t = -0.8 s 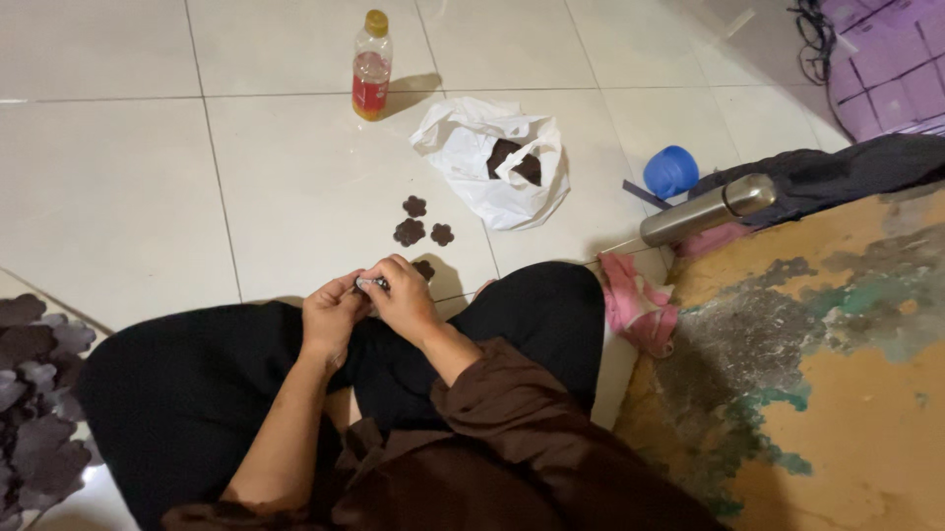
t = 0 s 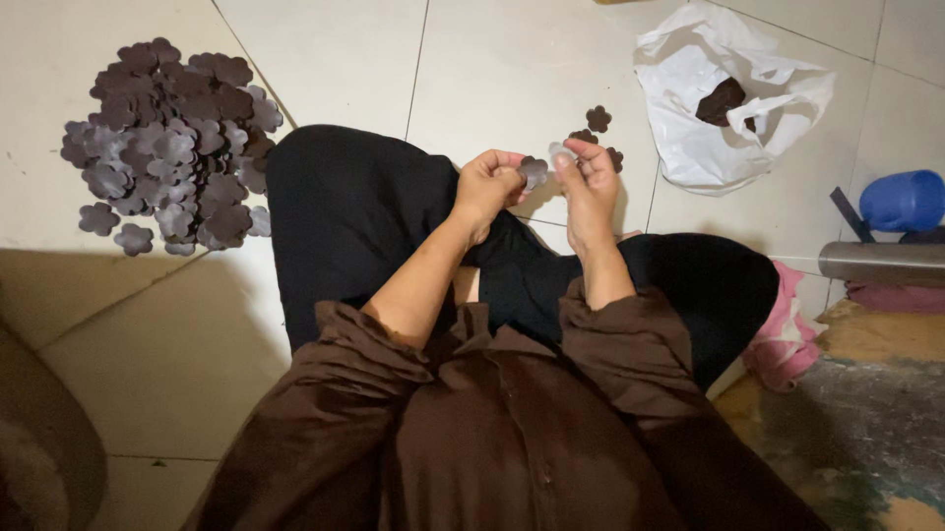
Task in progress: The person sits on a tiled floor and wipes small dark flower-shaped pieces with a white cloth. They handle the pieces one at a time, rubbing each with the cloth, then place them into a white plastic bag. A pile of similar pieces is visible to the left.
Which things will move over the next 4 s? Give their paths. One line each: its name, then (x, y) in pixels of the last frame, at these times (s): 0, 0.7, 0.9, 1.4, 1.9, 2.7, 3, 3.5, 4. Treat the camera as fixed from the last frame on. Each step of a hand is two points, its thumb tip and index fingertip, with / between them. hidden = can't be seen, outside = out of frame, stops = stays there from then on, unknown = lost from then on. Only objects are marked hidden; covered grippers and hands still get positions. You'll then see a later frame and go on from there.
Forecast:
small white cloth: (560, 153) (546, 161) (526, 185) (537, 170) (540, 172) (532, 178) (544, 170) (575, 158) (542, 167)
left hand: (522, 176)/(526, 164) (524, 166)/(540, 157) (512, 167)/(530, 161) (527, 195)/(545, 154) (527, 205)/(552, 166) (530, 190)/(545, 163) (527, 200)/(550, 168) (528, 179)/(546, 167) (529, 169)/(546, 151)
right hand: (561, 158)/(567, 145) (543, 166)/(548, 152) (523, 186)/(528, 174) (533, 177)/(539, 169) (535, 178)/(541, 169) (528, 180)/(533, 173) (540, 173)/(545, 165) (570, 161)/(577, 154) (540, 170)/(543, 161)

